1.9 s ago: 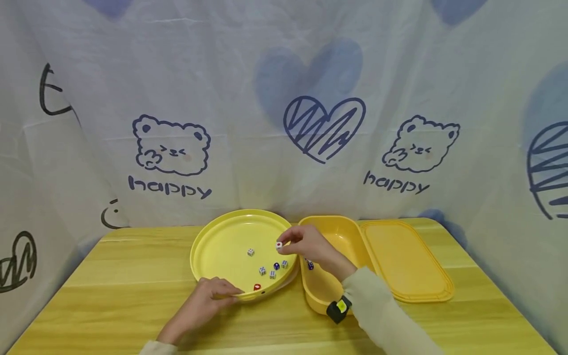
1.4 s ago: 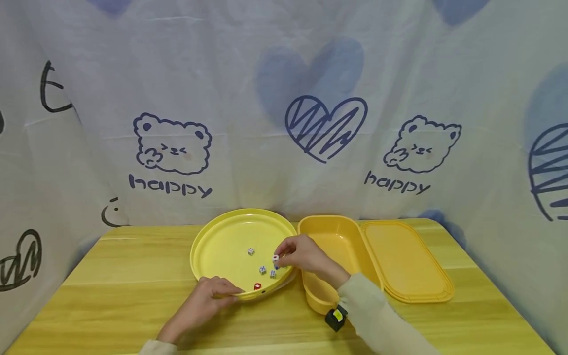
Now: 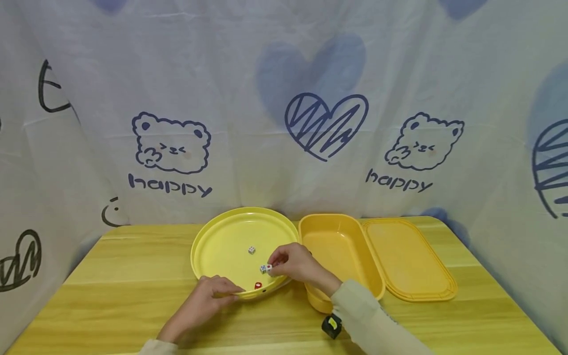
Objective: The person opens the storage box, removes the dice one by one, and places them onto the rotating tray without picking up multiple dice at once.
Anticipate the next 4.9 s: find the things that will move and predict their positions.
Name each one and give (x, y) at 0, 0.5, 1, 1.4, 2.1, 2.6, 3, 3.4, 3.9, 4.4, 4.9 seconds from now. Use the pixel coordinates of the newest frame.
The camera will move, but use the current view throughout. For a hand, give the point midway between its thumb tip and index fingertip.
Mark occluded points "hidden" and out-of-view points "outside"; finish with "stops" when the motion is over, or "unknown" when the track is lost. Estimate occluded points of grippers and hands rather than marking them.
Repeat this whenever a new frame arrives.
white die: (269, 267) (252, 279) stops
blue die: hidden hidden hidden (308, 254) (308, 254) (308, 254) (307, 251) (307, 249) (310, 240) (309, 230) (306, 223)
right hand: (269, 265) (269, 261) (280, 244) (298, 229) (307, 235) (307, 247) (306, 249) (305, 247) (306, 239) (306, 228) (303, 221)

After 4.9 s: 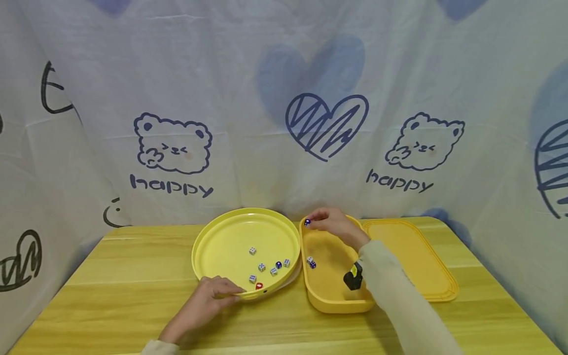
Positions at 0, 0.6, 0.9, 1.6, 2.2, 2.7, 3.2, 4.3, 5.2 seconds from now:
blue die: (307, 223) (298, 224) (292, 233) (274, 263) (264, 274) (262, 275) (262, 276) (268, 270) (268, 270)
right hand: (304, 221) (295, 222) (289, 231) (272, 262) (262, 271) (261, 272) (262, 274) (269, 254) (299, 222)

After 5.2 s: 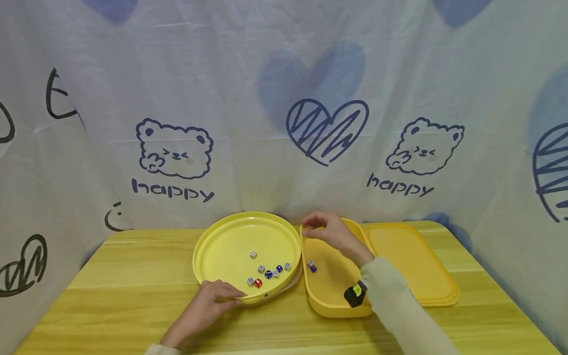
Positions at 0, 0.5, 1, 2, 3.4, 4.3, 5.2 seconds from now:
white die: (311, 264) (311, 264) (311, 264) (310, 261) (314, 242) (303, 232) (283, 243)
right hand: (299, 226) (305, 226) (309, 238) (306, 257) (310, 240) (299, 231) (280, 241)

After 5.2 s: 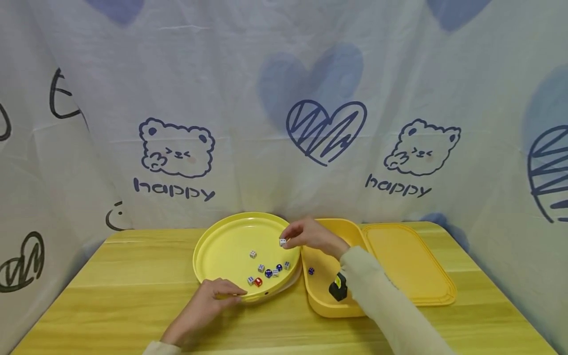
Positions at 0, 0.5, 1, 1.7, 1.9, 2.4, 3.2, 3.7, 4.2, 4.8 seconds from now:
blue die: (311, 271) (311, 271) (311, 271) (311, 271) (311, 271) (311, 271) (311, 271) (309, 270) (310, 263) (312, 250)
right hand: (280, 239) (277, 242) (278, 242) (282, 239) (286, 236) (302, 240) (309, 263) (308, 265) (308, 260) (307, 248)

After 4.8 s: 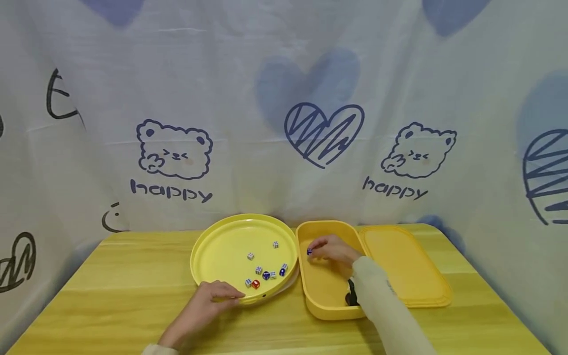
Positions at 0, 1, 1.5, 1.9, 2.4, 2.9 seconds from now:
blue die: (310, 251) (293, 236) (280, 239) (277, 241) stops
right hand: (305, 250) (290, 234) (278, 237) (275, 239) stops

